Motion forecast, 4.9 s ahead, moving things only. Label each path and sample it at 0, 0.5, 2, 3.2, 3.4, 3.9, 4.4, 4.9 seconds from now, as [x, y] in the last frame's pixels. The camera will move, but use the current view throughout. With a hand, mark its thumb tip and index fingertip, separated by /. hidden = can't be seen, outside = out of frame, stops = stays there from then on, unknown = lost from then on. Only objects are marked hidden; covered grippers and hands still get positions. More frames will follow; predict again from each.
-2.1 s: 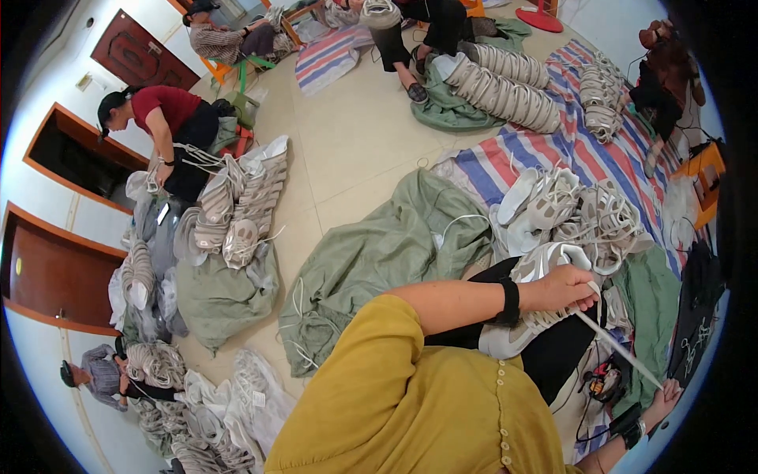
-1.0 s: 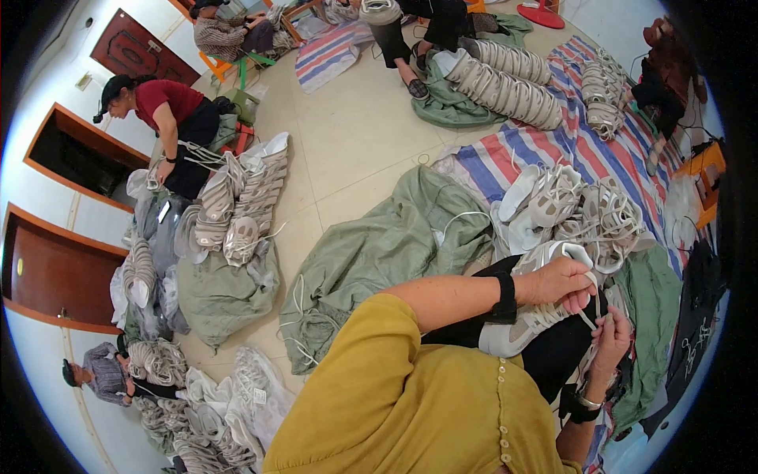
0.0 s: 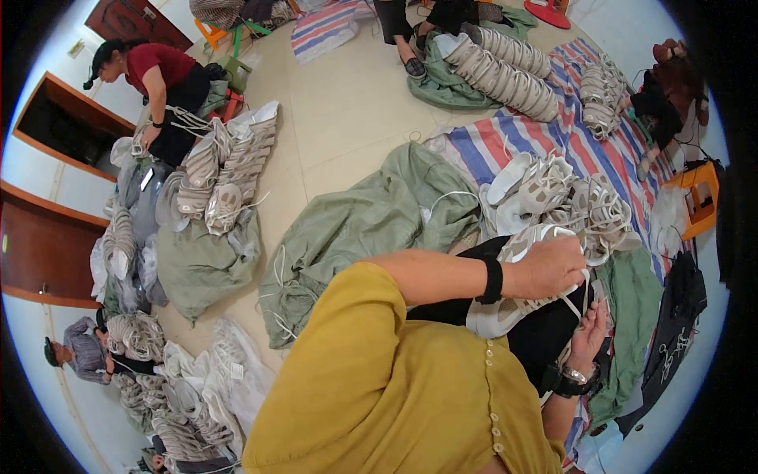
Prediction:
beige and white sneaker upper: [516, 288] [511, 282] [506, 269] [515, 282] [516, 284] stops
flat white shoelace: [568, 303] [536, 268] [538, 283] [543, 285] [540, 287] [537, 294] [541, 284] [534, 285]
left hand: [580, 271]/[574, 270] [442, 131]/[451, 138] [528, 255]/[516, 266] [532, 261]/[565, 260] [530, 254]/[547, 256] [542, 270]/[546, 265] [537, 260]/[543, 258] [540, 260]/[546, 254]
right hand: [602, 306]/[602, 297] [601, 327]/[601, 320] [561, 299]/[563, 301] [563, 302]/[566, 292] [563, 312]/[565, 298] [560, 297]/[564, 296] [589, 271]/[586, 276] [552, 267]/[554, 265]

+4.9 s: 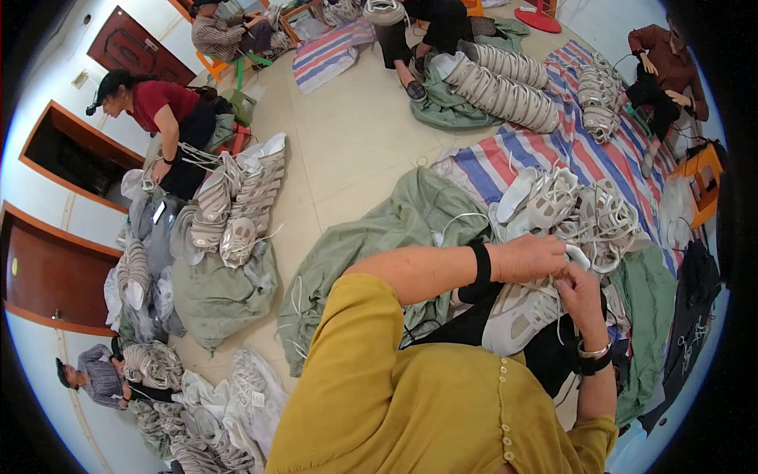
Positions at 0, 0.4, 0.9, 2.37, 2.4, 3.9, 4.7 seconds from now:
flat white shoelace: [546, 301] [559, 288] [553, 303] [593, 306] [589, 303] [558, 301] [547, 298]
left hand: [550, 277]/[555, 271] [540, 281]/[558, 272] [544, 268]/[567, 264] [526, 182]/[534, 187] [520, 180]/[526, 184] [537, 239]/[537, 256] [547, 275]/[541, 269]
right hand: [562, 281]/[564, 279] [610, 269]/[609, 268] [629, 286]/[629, 297] [687, 337]/[683, 332] [684, 336]/[680, 333] [577, 309]/[573, 310] [578, 306]/[573, 308]

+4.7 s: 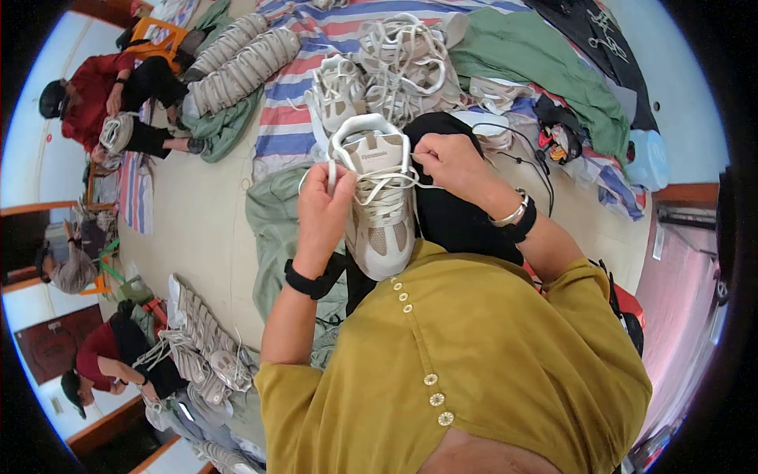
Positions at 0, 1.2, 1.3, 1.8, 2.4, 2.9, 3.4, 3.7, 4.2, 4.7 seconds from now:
flat white shoelace: [381, 187] [396, 176] [396, 176] [395, 177] [396, 175] [395, 179] [392, 180] [394, 184] [392, 186] [388, 186]
left hand: [352, 177]/[345, 178] [371, 173]/[362, 168] [371, 174]/[361, 169] [371, 173]/[358, 171] [369, 170]/[360, 170] [358, 168]/[354, 169] [398, 128]/[386, 131] [399, 141]/[381, 140] [395, 143]/[381, 146] [398, 143]/[388, 151]
right hand: [420, 154]/[423, 158] [431, 146]/[436, 152] [432, 147]/[435, 154] [430, 147]/[433, 154] [431, 147]/[433, 152] [435, 143]/[436, 144] [427, 152]/[424, 146] [425, 158]/[422, 157] [415, 161]/[417, 160] [415, 160]/[416, 159]

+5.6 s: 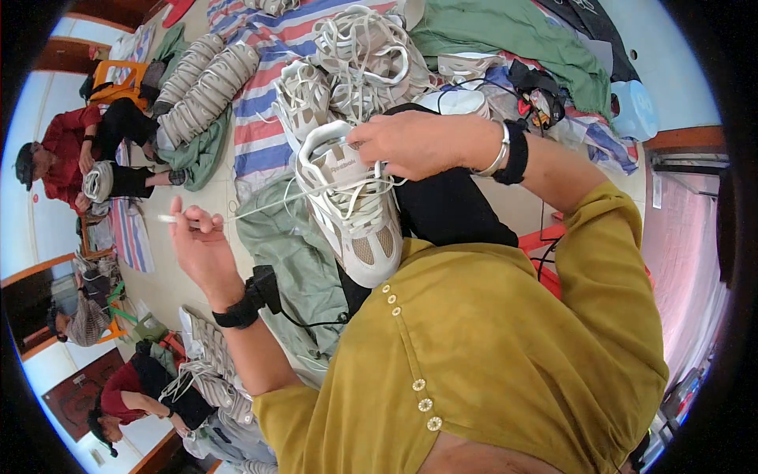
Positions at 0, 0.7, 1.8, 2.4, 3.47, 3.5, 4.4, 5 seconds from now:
beige and white sneaker upper: [349, 204] [351, 206] [355, 208] [357, 211] [367, 206] [367, 206] [359, 206] [358, 200]
flat white shoelace: [351, 190] [354, 192] [357, 192] [358, 196] [366, 186] stops
left hand: [177, 212]/[180, 195] [305, 191]/[314, 185] [314, 196]/[323, 200] [326, 184]/[328, 190] [336, 164]/[338, 183] [336, 164]/[339, 183] [318, 180]/[327, 198] [313, 194]/[321, 206]
right hand: [387, 164]/[378, 162] [376, 161]/[376, 154] [390, 162]/[403, 162] [348, 172]/[345, 166] [358, 159]/[358, 156] [359, 159]/[360, 156] [435, 97]/[438, 96] [414, 155]/[406, 141]

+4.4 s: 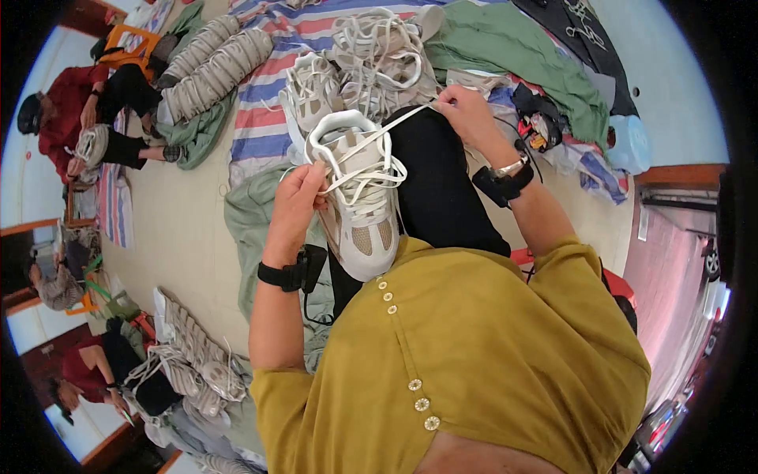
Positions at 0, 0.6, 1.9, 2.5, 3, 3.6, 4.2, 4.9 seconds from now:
beige and white sneaker upper: [356, 197] [358, 191] [293, 222] [308, 226] [235, 294] [206, 296] [296, 291] [294, 298]
flat white shoelace: [365, 175] [361, 177] [326, 201] [318, 195] [301, 267] [208, 268] hidden hidden
left hand: [319, 165]/[325, 185] [311, 179]/[318, 192] [225, 187]/[247, 182] [245, 164]/[281, 154] [173, 213]/[210, 198] [223, 296]/[225, 292] [322, 318]/[320, 318] [318, 211]/[290, 171]
right hand: [442, 103]/[444, 104] [416, 154]/[410, 140] [362, 157]/[358, 151] [315, 130]/[302, 135] [252, 186]/[242, 152] [318, 156]/[311, 139] [402, 117]/[399, 112] [444, 168]/[441, 160]

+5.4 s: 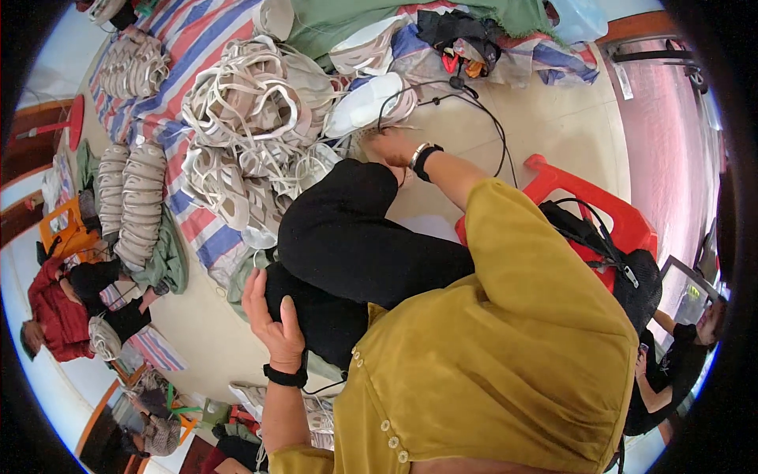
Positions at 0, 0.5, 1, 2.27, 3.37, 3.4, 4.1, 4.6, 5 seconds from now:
beige sneaker upper with white underside: [368, 107] [368, 107] [366, 106] hidden [328, 181] stops
left hand: [287, 299]/[263, 273] [285, 300]/[265, 275] [283, 299]/[263, 277] [173, 385]/[169, 378] [191, 219]/[182, 210] [194, 217]/[185, 207] [230, 197]/[219, 186] [236, 189]/[226, 179] [239, 187]/[227, 178]
right hand: [381, 150]/[377, 147] [380, 160]/[376, 155] [397, 123]/[396, 121] [316, 117]/[309, 113] [338, 156]/[344, 141] [338, 162]/[346, 147] [319, 159]/[318, 154] [391, 121]/[395, 116] [434, 14]/[435, 11]

